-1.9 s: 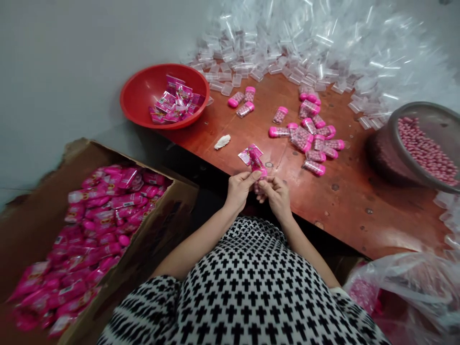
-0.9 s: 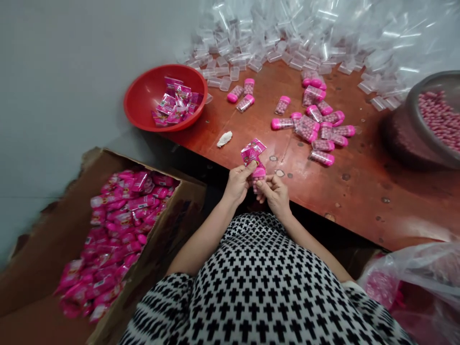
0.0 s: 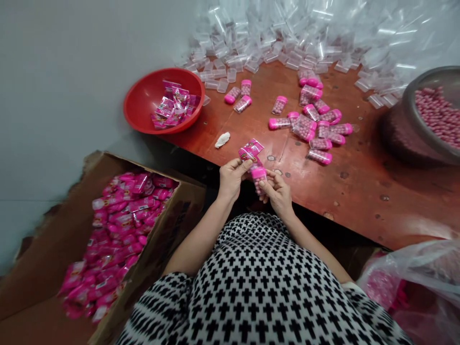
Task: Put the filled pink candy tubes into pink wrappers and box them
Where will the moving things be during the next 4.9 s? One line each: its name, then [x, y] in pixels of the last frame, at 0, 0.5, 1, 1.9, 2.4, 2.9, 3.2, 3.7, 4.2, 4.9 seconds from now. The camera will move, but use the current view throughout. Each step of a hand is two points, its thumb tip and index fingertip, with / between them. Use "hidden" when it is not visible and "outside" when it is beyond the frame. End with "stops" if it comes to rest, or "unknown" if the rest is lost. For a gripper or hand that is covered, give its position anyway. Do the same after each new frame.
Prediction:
pink-capped candy tube: [260, 182] [272, 163] [274, 161] [264, 180] [265, 177] [266, 174] [266, 172] [259, 166] hidden hidden
pink printed wrapper: [250, 157] [255, 161] [262, 172] [249, 162] [256, 156] [260, 155] [263, 159] [255, 163] hidden hidden
left hand: [253, 160]/[249, 163] [256, 162]/[252, 167] [259, 166]/[259, 170] [243, 155]/[245, 161] [258, 159]/[259, 163] [266, 162]/[265, 166] [271, 167]/[268, 177] [267, 171]/[264, 180] [235, 153]/[231, 143] [250, 157]/[258, 151]
right hand: [261, 181]/[263, 171] [268, 160]/[270, 151] [264, 162]/[267, 155] [260, 184]/[262, 190] [261, 180]/[262, 186] [262, 179]/[263, 185] [264, 176]/[265, 183] [265, 171]/[269, 173] [264, 169]/[267, 175] [258, 158]/[265, 150]

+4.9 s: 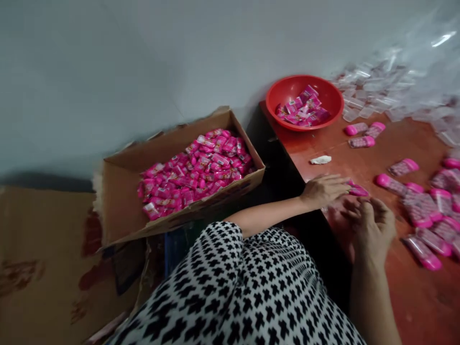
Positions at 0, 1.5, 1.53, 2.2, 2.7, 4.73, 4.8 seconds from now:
pink-capped candy tube: [421, 252] [411, 257] [408, 257] [411, 253] [358, 224] [251, 131] [251, 131]
pink printed wrapper: [355, 190] [357, 205] [357, 206] [352, 200] [363, 199] [251, 131] [251, 131]
left hand: [341, 192]/[353, 192] [334, 197]/[340, 199] [335, 198]/[340, 199] [339, 194]/[338, 196] [359, 199]/[349, 204] [247, 142]/[266, 145] [261, 148]/[277, 153]
right hand: [362, 202]/[367, 199] [423, 260]/[419, 251] [423, 257]/[425, 254] [400, 252]/[394, 249] [355, 227]/[348, 224] unknown

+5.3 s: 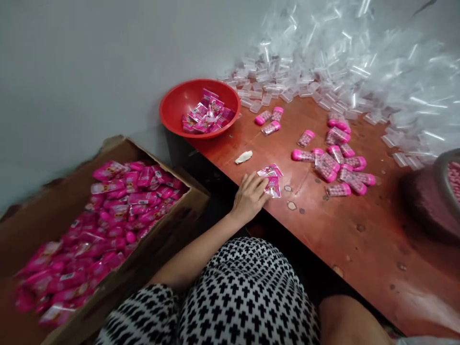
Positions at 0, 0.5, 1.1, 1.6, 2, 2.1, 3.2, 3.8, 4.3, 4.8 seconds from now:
pink-capped candy tube: [339, 191] [339, 191] [339, 191] [342, 190] [334, 198] [306, 208] [284, 213] [285, 210] [270, 201] [95, 206]
pink printed wrapper: [272, 187] [267, 186] [281, 201] [280, 204] [266, 193] [265, 192] [287, 196] [286, 192] [267, 197] [95, 206]
left hand: [269, 195]/[268, 181] [269, 191]/[272, 189] [274, 203]/[273, 198] [280, 206]/[273, 207] [268, 189]/[267, 192] [268, 187]/[267, 191] [287, 198]/[282, 203] [286, 194]/[282, 198] [265, 197]/[267, 199] [267, 179]/[265, 168]

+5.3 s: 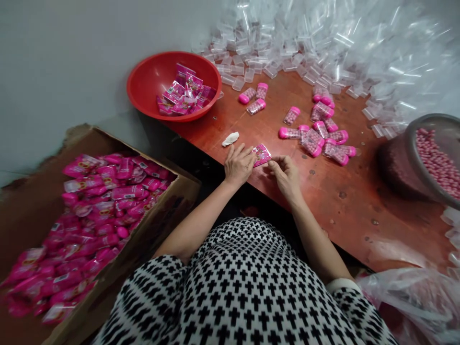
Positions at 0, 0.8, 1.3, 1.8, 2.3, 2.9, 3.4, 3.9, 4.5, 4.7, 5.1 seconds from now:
pink-capped candy tube: [289, 133] [289, 133] [289, 133] [289, 133] [288, 132] [266, 173] [266, 174] [268, 174] [269, 172] [269, 173] [269, 169]
pink printed wrapper: [260, 154] [262, 154] [261, 155] [263, 168] [254, 163] [248, 158] [259, 154] [266, 153] [262, 153] [262, 156] [267, 162]
left hand: [258, 159]/[261, 157] [259, 160]/[263, 153] [258, 156]/[262, 151] [264, 167]/[262, 169] [257, 161]/[252, 166] [246, 150]/[246, 154] [263, 155]/[260, 157] [274, 163]/[270, 168] [272, 161]/[268, 166] [272, 164]/[268, 170] [277, 172]/[270, 180]
right hand: [270, 162]/[271, 163] [275, 165]/[275, 168] [271, 159]/[272, 159] [265, 162]/[267, 153] [286, 136]/[282, 131] [269, 174]/[266, 177] [268, 174]/[266, 179] [271, 173]/[268, 177] [270, 177]/[270, 174] [271, 178]/[270, 180] [271, 179]/[272, 179]

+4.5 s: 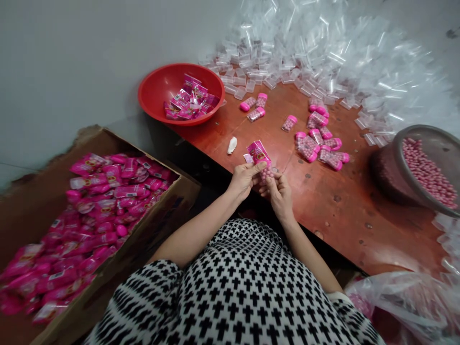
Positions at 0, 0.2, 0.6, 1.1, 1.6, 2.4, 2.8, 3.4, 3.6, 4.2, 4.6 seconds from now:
pink-capped candy tube: [266, 172] [265, 174] [266, 170] [255, 172] [84, 171] hidden hidden hidden hidden hidden hidden
pink printed wrapper: [259, 154] [260, 157] [264, 163] [253, 169] [84, 171] hidden hidden hidden hidden hidden hidden
pink-capped candy tube: [307, 151] [307, 151] [307, 151] [307, 151] [307, 151] [307, 151] [310, 151] [302, 162] [296, 163] [264, 182] [265, 182]
pink printed wrapper: [249, 157] [249, 157] [249, 157] [249, 157] [249, 157] [267, 163] [269, 170] [262, 164] [250, 162] [250, 161] [259, 161]
left hand: [269, 162]/[265, 168] [269, 165]/[265, 171] [273, 172]/[266, 181] [262, 179]/[258, 189] [241, 163]/[238, 152] [260, 168]/[258, 160] [262, 173]/[258, 176] [253, 164]/[252, 165] [247, 161]/[245, 164] [252, 160]/[253, 163] [260, 160]/[259, 167]
right hand: [267, 178]/[267, 176] [267, 179]/[267, 181] [267, 179]/[269, 180] [258, 179]/[266, 180] [268, 173]/[268, 181] [265, 164]/[270, 157] [287, 150]/[293, 144] [299, 165]/[309, 164] [288, 168]/[297, 170] [261, 185]/[263, 187] [262, 183]/[263, 187]

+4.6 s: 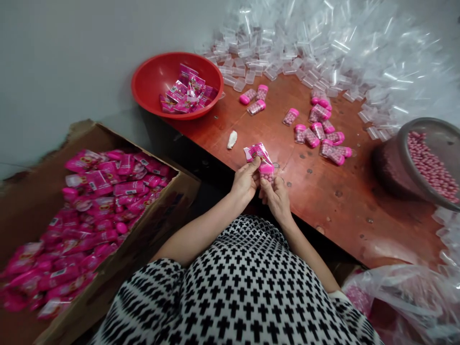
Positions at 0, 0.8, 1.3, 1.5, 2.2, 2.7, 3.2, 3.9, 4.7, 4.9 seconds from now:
pink-capped candy tube: [267, 178] [269, 176] [269, 175] [271, 172] [266, 170] [263, 166] [133, 154] hidden hidden hidden
pink printed wrapper: [262, 156] [267, 153] [266, 153] [268, 154] [267, 157] [262, 162] [133, 154] hidden hidden hidden
pink printed wrapper: [251, 152] [251, 152] [251, 152] [251, 152] [251, 152] [251, 152] [251, 152] [261, 151] [243, 162] [243, 163]
left hand: [261, 155]/[259, 163] [273, 166]/[269, 171] [275, 167]/[270, 172] [276, 169]/[273, 172] [272, 169]/[268, 173] [274, 174]/[264, 182] [155, 157]/[179, 149] [256, 159]/[259, 156] [244, 164]/[240, 166] [245, 164]/[240, 167]
right hand: [263, 179]/[264, 182] [265, 176]/[265, 183] [265, 176]/[267, 182] [269, 175]/[268, 184] [264, 178]/[264, 183] [271, 176]/[271, 177] [261, 170]/[262, 174] [267, 161]/[271, 160] [257, 155]/[261, 148] [285, 137]/[290, 129]

